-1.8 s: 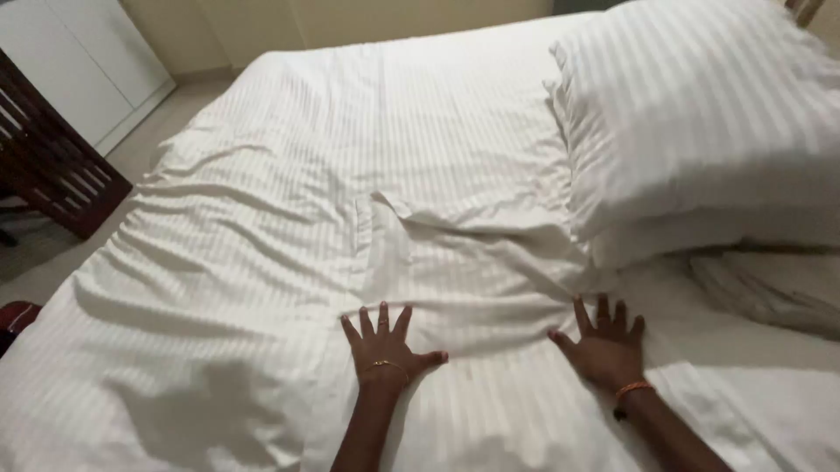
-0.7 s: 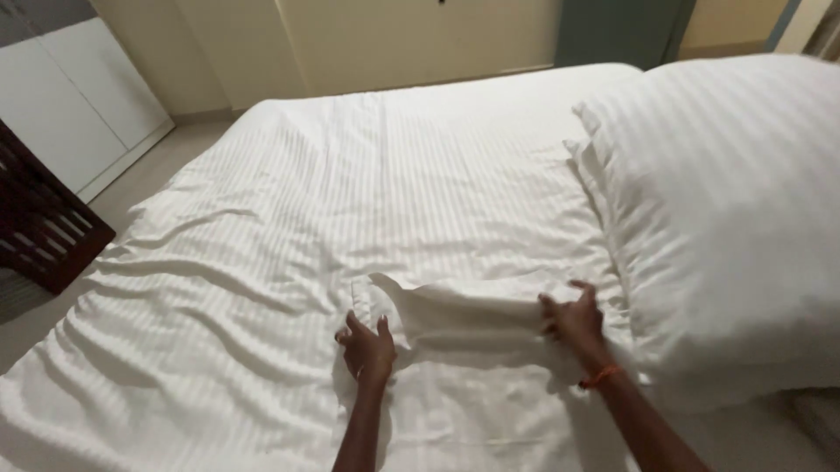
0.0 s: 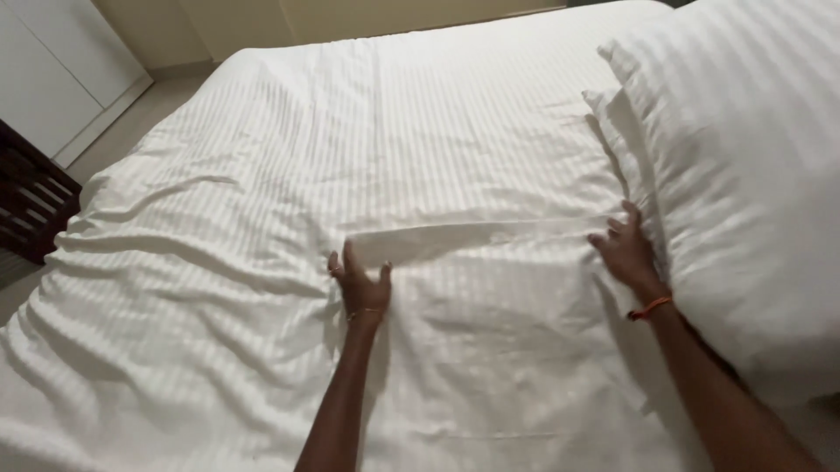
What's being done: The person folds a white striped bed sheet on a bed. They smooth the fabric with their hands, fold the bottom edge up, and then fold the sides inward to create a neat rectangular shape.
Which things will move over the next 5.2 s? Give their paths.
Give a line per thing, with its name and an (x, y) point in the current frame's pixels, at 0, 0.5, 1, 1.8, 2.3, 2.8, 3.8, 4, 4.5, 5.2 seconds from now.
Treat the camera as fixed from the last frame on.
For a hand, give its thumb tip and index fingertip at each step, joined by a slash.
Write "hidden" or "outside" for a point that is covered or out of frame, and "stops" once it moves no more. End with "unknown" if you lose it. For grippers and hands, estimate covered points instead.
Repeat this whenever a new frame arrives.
white striped folded sheet: (492, 361) (494, 373) (497, 377) (504, 370) (504, 364) stops
left hand: (382, 263)/(348, 243) (504, 420)/(495, 366) (521, 401)/(496, 352) (514, 352)/(477, 302) (507, 320)/(468, 278) (495, 294)/(459, 255) (430, 335)/(397, 303) (407, 341)/(381, 308) (506, 399)/(487, 358) (499, 346)/(485, 311)
right hand: (593, 234)/(624, 202) (508, 403)/(508, 364) (513, 385)/(507, 349) (511, 338)/(519, 298) (498, 313)/(510, 273) (497, 285)/(510, 246) (585, 335)/(615, 299) (607, 358)/(636, 321) (539, 413)/(547, 366) (514, 356)/(515, 316)

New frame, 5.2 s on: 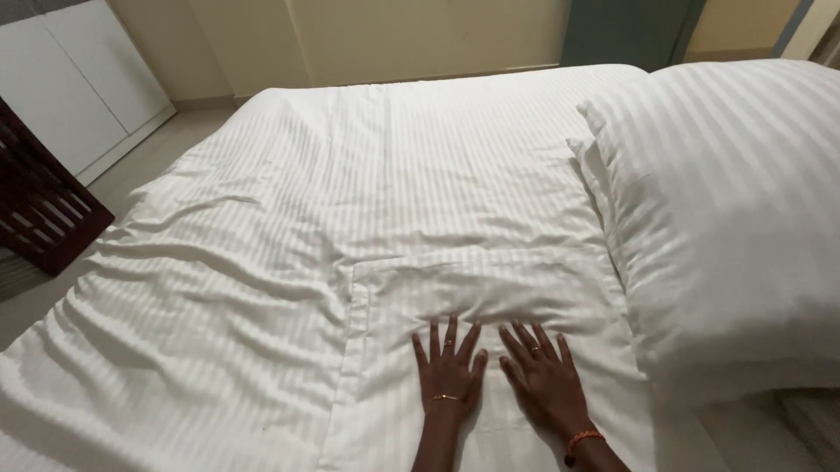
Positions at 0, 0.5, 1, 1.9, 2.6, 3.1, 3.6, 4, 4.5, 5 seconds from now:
left hand: (488, 353)/(476, 320) (479, 320)/(469, 293) (491, 294)/(469, 260) (460, 282)/(437, 258) (416, 284)/(394, 259) (405, 300)/(387, 273) (401, 335)/(379, 304) (495, 371)/(477, 325) (504, 371)/(501, 337) (495, 332)/(490, 303)
right hand: (501, 362)/(503, 326) (497, 324)/(495, 294) (491, 301)/(489, 275) (503, 276)/(508, 251) (536, 272)/(559, 244) (548, 288)/(573, 261) (570, 325)/(591, 295) (549, 372)/(566, 332) (514, 371)/(509, 336) (502, 334)/(499, 304)

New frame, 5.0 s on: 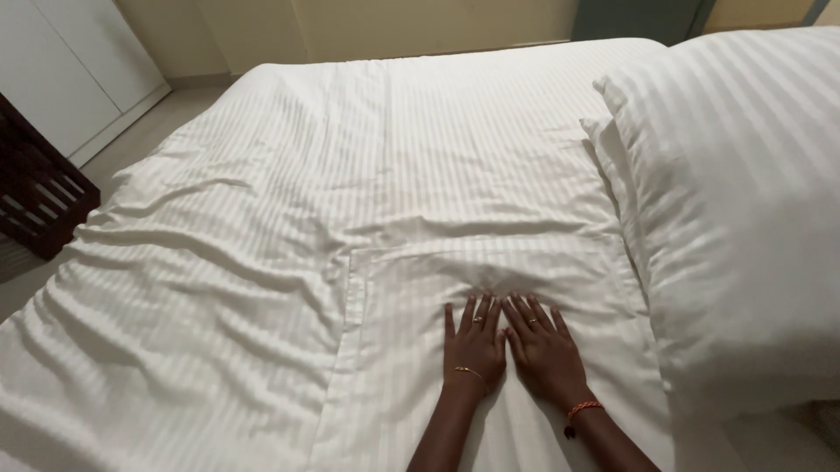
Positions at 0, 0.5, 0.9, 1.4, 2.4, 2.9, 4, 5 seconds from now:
left hand: (501, 330)/(497, 298) (498, 301)/(491, 272) (487, 285)/(463, 254) (434, 304)/(409, 275) (494, 452)/(441, 345) (529, 390)/(509, 350) (505, 292)/(469, 248) (528, 416)/(510, 334)
right hand: (510, 333)/(506, 300) (502, 300)/(499, 271) (507, 281)/(521, 250) (549, 293)/(573, 265) (577, 386)/(595, 345) (535, 405)/(538, 364) (516, 279)/(531, 241) (534, 373)/(526, 331)

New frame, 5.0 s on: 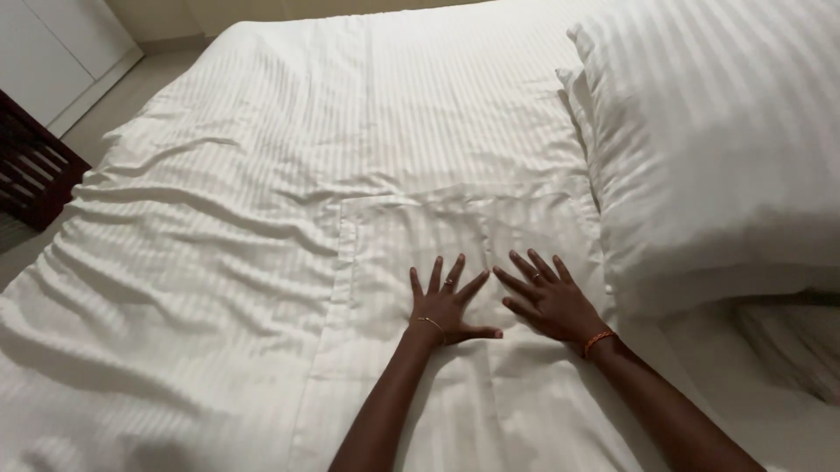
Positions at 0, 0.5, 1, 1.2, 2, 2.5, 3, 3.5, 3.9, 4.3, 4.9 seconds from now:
left hand: (500, 340)/(484, 271) (510, 410)/(494, 308) outside/(501, 363) outside/(509, 410) outside/(434, 451) outside outside outside outside/(517, 459) outside outside
right hand: (506, 303)/(499, 267) (517, 360)/(505, 316) (528, 441)/(512, 375) outside/(527, 435) outside/(620, 455) outside outside outside outside outside outside

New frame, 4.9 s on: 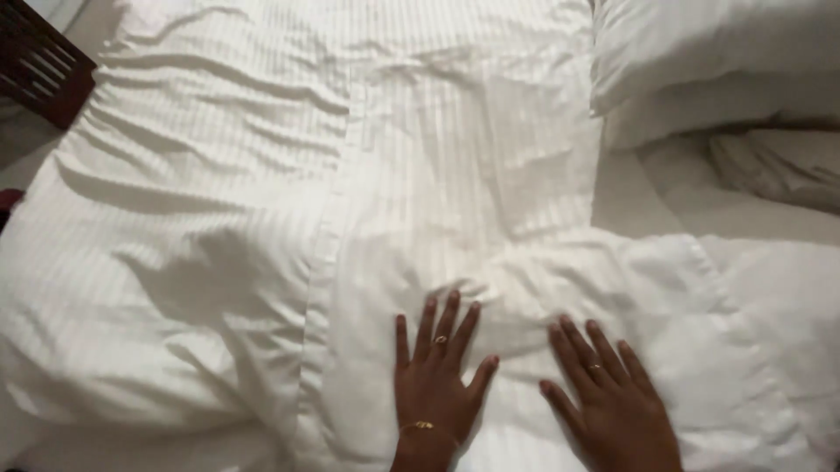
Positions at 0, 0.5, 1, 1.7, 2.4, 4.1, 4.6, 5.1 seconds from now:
white striped folded sheet: (486, 223) (486, 223) (486, 223) (486, 223) (486, 223) hidden (470, 233) (470, 233)
left hand: (495, 357)/(473, 299) (402, 303)/(347, 259) (490, 295)/(482, 268) (425, 261)/(402, 226) (508, 330)/(482, 273) unknown
right hand: (545, 389)/(558, 328) (637, 349)/(674, 290) (501, 313)/(497, 272) (620, 293)/(645, 238) (526, 332)/(536, 279) unknown

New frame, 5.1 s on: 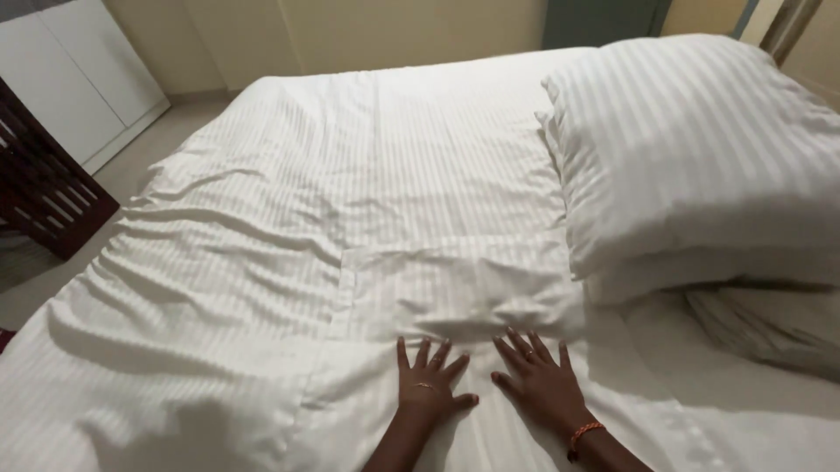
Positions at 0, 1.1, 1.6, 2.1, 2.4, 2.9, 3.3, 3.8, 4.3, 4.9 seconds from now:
left hand: (477, 404)/(463, 359) (475, 277)/(445, 237) (426, 262)/(402, 237) (404, 268)/(378, 245) (409, 280)/(388, 255) (485, 317)/(483, 288) (478, 301)/(473, 274) (473, 274)/(467, 248) (460, 256)/(453, 233) (426, 270)/(407, 247)
right hand: (495, 378)/(497, 340) (475, 274)/(490, 244) (492, 250)/(506, 224) (517, 260)/(542, 236) (520, 283)/(548, 258) (490, 316)/(491, 288) (482, 301)/(482, 272) (475, 271)/(474, 245) (478, 250)/(489, 223) (510, 264)/(528, 236)

